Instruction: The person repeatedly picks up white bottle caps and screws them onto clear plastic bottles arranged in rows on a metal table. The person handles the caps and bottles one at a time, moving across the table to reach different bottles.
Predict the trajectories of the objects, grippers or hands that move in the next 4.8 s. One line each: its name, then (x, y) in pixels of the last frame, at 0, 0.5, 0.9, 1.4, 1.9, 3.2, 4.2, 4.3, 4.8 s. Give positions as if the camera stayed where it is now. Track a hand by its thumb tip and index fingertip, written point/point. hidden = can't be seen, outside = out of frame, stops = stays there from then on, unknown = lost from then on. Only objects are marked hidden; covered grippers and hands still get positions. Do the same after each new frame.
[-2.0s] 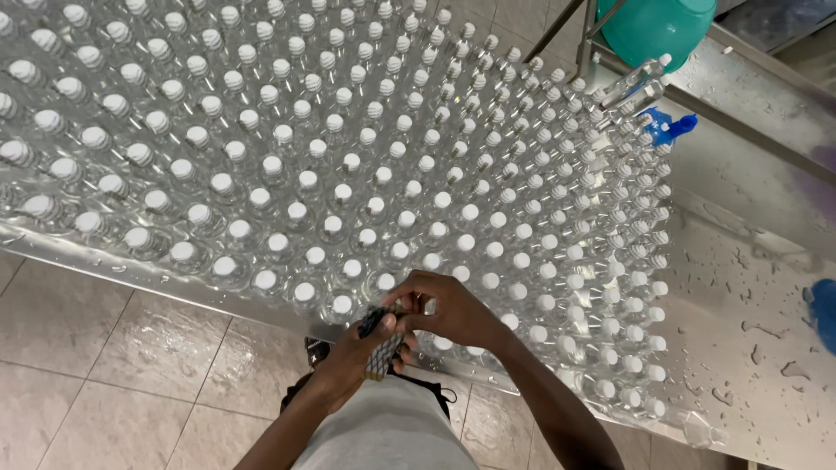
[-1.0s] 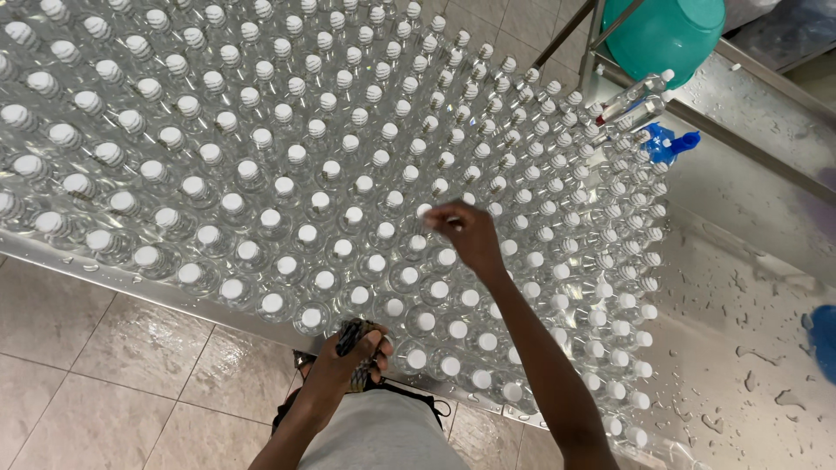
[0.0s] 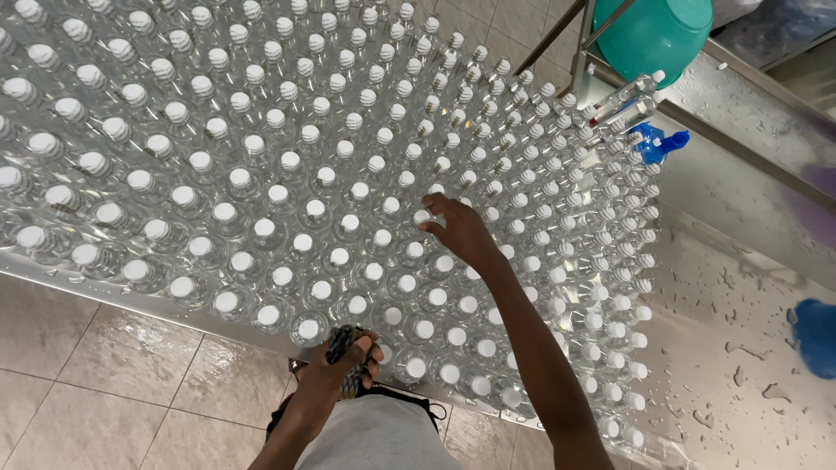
stack of patterned plastic cap seals: (349, 358) (347, 359) (354, 360) (380, 360) (374, 360) (357, 367) (349, 364) stops
clear plastic cap seal: hidden hidden hidden hidden (402, 346) (453, 231) (465, 215) (471, 221) (464, 210)
left hand: (364, 340)/(377, 340) (365, 338)/(377, 343) (372, 342)/(385, 343) (413, 367)/(407, 358) (395, 345)/(406, 353) (376, 346)/(386, 349) (366, 342)/(377, 345) stops
right hand: (420, 225)/(424, 204) (420, 227)/(422, 208) (421, 259)/(418, 237) (399, 353)/(394, 337) (405, 346)/(398, 322) (462, 227)/(465, 212) (467, 223)/(468, 205) (469, 229)/(479, 199) (459, 213)/(469, 195)

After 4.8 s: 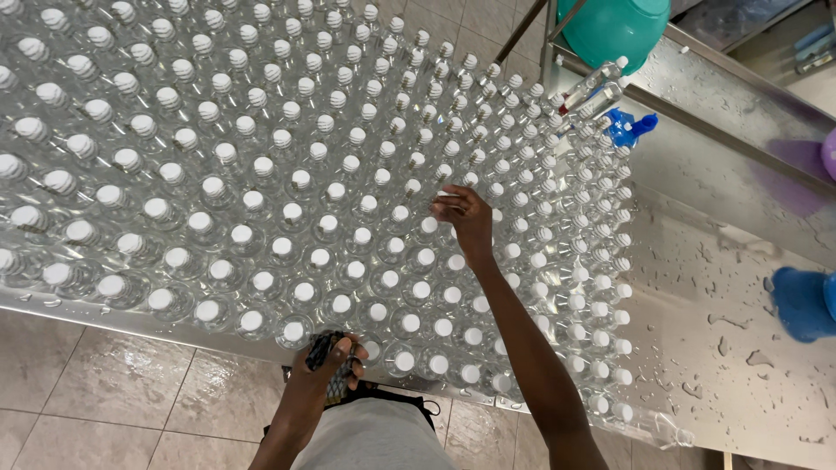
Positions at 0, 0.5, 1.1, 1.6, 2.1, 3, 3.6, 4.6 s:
stack of patterned plastic cap seals: (332, 363) (329, 362) (332, 361) (333, 361) (336, 365) (337, 376) (362, 373) (353, 376)
clear plastic cap seal: (440, 202) (430, 222) (431, 223) (429, 225) (428, 226) (428, 225) hidden hidden
left hand: (346, 340)/(358, 344) (342, 339)/(355, 343) (347, 339)/(359, 345) (349, 338)/(362, 344) (353, 342)/(366, 346) (354, 352)/(365, 358) (356, 334)/(388, 344) (365, 353)/(381, 357)
right hand: (435, 206)/(443, 188) (432, 225)/(429, 212) (431, 231)/(433, 231) (434, 233)/(435, 221) (433, 234)/(422, 221) (437, 240)/(417, 217) (404, 320)/(402, 306) (375, 357)/(375, 327)

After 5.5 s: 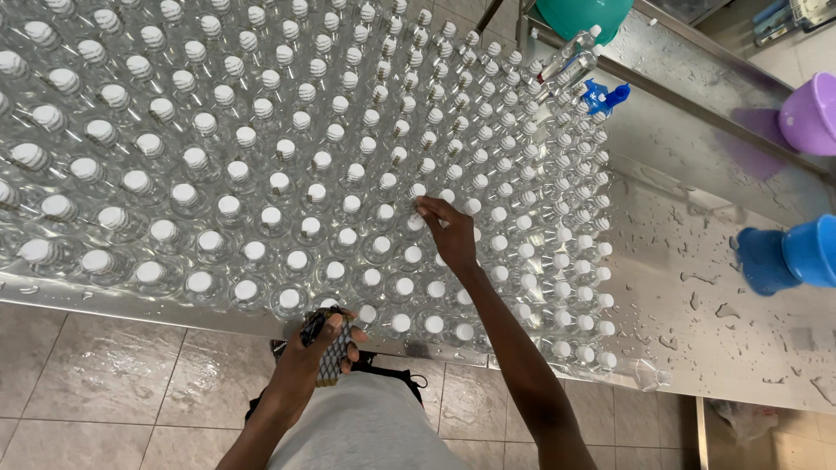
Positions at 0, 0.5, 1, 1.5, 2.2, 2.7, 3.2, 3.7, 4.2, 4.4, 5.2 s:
stack of patterned plastic cap seals: (330, 346) (334, 346) (365, 349) (413, 344) (376, 346) (331, 352) (317, 356) (333, 366) (379, 365) (396, 365) (382, 361)
clear plastic cap seal: hidden hidden hidden (419, 307) (415, 257) (415, 255) (414, 254) (414, 256) hidden hidden hidden
left hand: (338, 317)/(357, 318) (340, 317)/(359, 316) (368, 319)/(376, 316) (407, 314)/(433, 329) (385, 318)/(401, 339) (338, 320)/(356, 322) (324, 324)/(339, 340) (339, 331)/(359, 346) (382, 335)/(398, 337) (400, 337)/(420, 346) (385, 342)/(397, 346)
right hand: (421, 211)/(420, 199) (417, 229)/(418, 212) (416, 230)/(413, 211) (419, 319)/(407, 304) (419, 257)/(415, 248) (415, 263)/(411, 241) (414, 266)/(421, 244) (413, 266)/(421, 245) (419, 275)/(418, 241) (415, 343)/(406, 313) (414, 280)/(409, 265)

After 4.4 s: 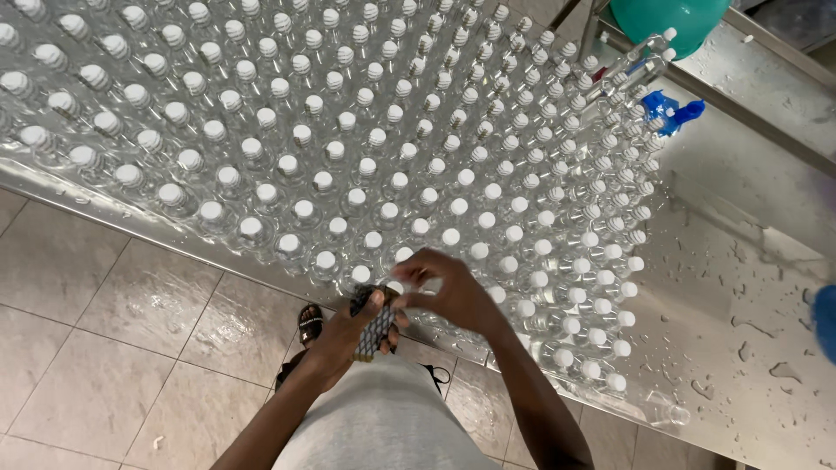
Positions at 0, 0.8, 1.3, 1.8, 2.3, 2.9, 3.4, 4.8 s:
stack of patterned plastic cap seals: (374, 322) (364, 320) (354, 319) (353, 323) (348, 324) (344, 325) (359, 322) (347, 328)
clear plastic cap seal: hidden (411, 242) (404, 254) stops
left hand: (381, 294)/(403, 311) (370, 302)/(383, 310) (365, 297)/(380, 308) (363, 298)/(380, 306) (358, 297)/(375, 306) (351, 303)/(369, 305) (370, 294)/(391, 304) (356, 302)/(369, 318)
right hand: (395, 304)/(394, 275) (412, 248)/(410, 232) (400, 262)/(403, 244) (408, 263)/(390, 238) (399, 264)/(400, 258) (402, 267)/(402, 256) (377, 303)/(376, 277) (393, 302)/(392, 286)

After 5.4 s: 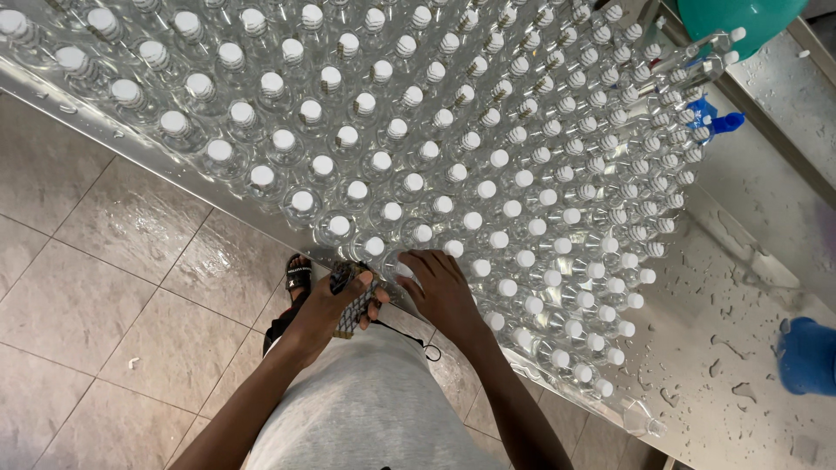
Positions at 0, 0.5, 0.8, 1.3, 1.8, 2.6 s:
stack of patterned plastic cap seals: (353, 302) (353, 301) (361, 299) (381, 301) (388, 303) (386, 307)
clear plastic cap seal: hidden hidden hidden (406, 275) (418, 278) (441, 271)
left hand: (366, 276)/(379, 286) (366, 277)/(380, 290) (377, 275)/(387, 293) (393, 272)/(403, 287) (402, 275)/(410, 289) (398, 283)/(397, 280)
right hand: (398, 278)/(397, 255) (378, 284)/(406, 222) (399, 282)/(402, 247) (409, 285)/(412, 265) (423, 282)/(426, 266) (447, 278)/(439, 264)

